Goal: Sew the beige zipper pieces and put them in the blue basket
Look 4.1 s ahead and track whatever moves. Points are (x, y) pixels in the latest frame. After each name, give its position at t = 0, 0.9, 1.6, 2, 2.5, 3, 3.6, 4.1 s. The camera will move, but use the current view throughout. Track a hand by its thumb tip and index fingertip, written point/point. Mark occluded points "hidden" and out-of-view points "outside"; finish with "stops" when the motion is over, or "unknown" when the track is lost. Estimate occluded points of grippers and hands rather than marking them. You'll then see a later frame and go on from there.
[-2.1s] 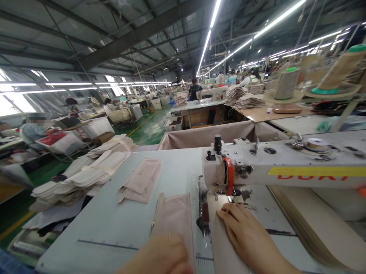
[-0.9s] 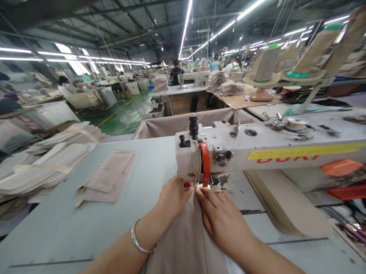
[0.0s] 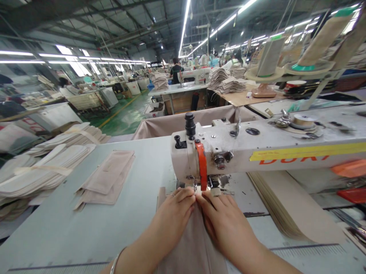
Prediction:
beige zipper pocket piece: (186, 245) (179, 221) (177, 202) (174, 189) (171, 175) (169, 169) (169, 170) (164, 138)
rounded beige strip: (213, 250) (209, 237) (202, 216) (198, 202) (198, 190) (197, 187) (195, 188) hidden
left hand: (192, 203)/(200, 200) (201, 268)/(206, 260) (194, 241)/(204, 234) (193, 222)/(201, 217) (192, 198)/(198, 197) (187, 189)/(195, 190) (186, 189)/(195, 190) (179, 173)/(186, 171)
right hand: (207, 211)/(196, 194) (211, 211)/(198, 197) (210, 212)/(198, 196) (208, 211)/(197, 196) (209, 209)/(197, 192) (209, 208)/(197, 191) (209, 212)/(198, 197) (295, 210)/(303, 186)

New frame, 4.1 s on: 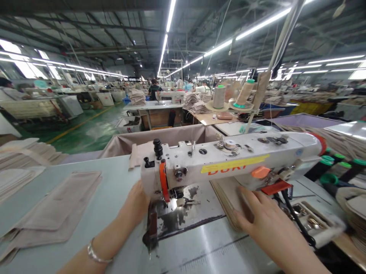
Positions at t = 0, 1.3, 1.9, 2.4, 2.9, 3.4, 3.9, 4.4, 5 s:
beige zipper pocket piece: (60, 200) (60, 200) (60, 200) (65, 194) (49, 234) (52, 239) outside (147, 261) (148, 259)
beige zipper pocket piece: (49, 236) (49, 236) (49, 236) (49, 236) outside (53, 248) stops
rounded beige strip: (240, 199) (175, 248) (172, 242) (171, 240) (171, 238) (170, 245) (171, 253) (180, 259) (180, 259)
left hand: (152, 191)/(159, 188) (164, 229)/(171, 215) (149, 212)/(158, 205) (81, 198)/(78, 199) (77, 204)/(87, 188) (81, 204)/(84, 194) (89, 194)/(95, 200) (163, 208)/(164, 210) (163, 208)/(166, 207)

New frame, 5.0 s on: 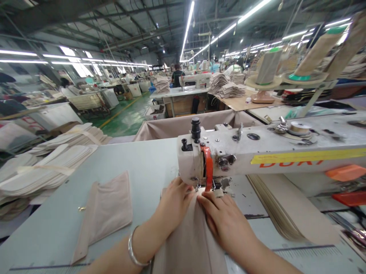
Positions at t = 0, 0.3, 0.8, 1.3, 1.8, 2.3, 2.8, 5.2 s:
beige zipper pocket piece: (184, 242) (187, 243) (182, 231) (182, 218) (179, 203) (176, 191) (172, 176) (170, 138)
rounded beige strip: (213, 247) (214, 250) (213, 244) (212, 239) (206, 224) (202, 208) (200, 193) hidden
left hand: (193, 194)/(196, 193) (194, 210)/(202, 202) (199, 239)/(206, 227) (200, 251)/(206, 249) (200, 244)/(210, 235) (195, 223)/(205, 220) (193, 200)/(202, 202) (179, 183)/(183, 173)
right hand: (208, 211)/(198, 199) (209, 212)/(198, 196) (212, 213)/(200, 202) (213, 212)/(201, 200) (211, 212)/(200, 200) (210, 212)/(200, 200) (211, 210)/(199, 196) (289, 208)/(291, 186)

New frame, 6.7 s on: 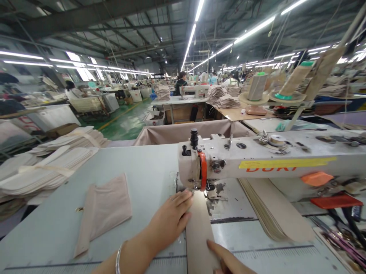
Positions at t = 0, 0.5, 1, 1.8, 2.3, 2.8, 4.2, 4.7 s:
beige zipper pocket piece: (105, 209) (105, 209) (107, 208) (180, 241) (182, 240) (181, 241) (176, 218) (177, 210)
rounded beige strip: (200, 236) (200, 234) (203, 239) (208, 247) (209, 246) (209, 248) (205, 237) (204, 230)
left hand: (190, 215)/(196, 201) (190, 214)/(197, 201) (123, 179)/(122, 177) (189, 199)/(190, 199) (189, 195)/(189, 198) (188, 195)/(190, 195) (197, 260)/(202, 258) (197, 244)/(204, 247)

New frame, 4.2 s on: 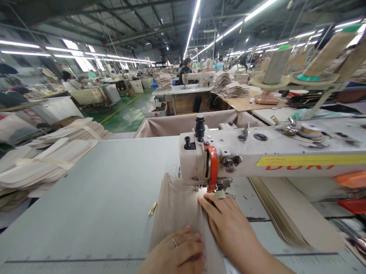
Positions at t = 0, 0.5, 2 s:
beige zipper pocket piece: (178, 217) (179, 209) (172, 170)
rounded beige strip: (211, 240) (209, 232) (198, 192)
left hand: (202, 265)/(206, 262) (201, 248)/(209, 251) (189, 194)/(198, 193)

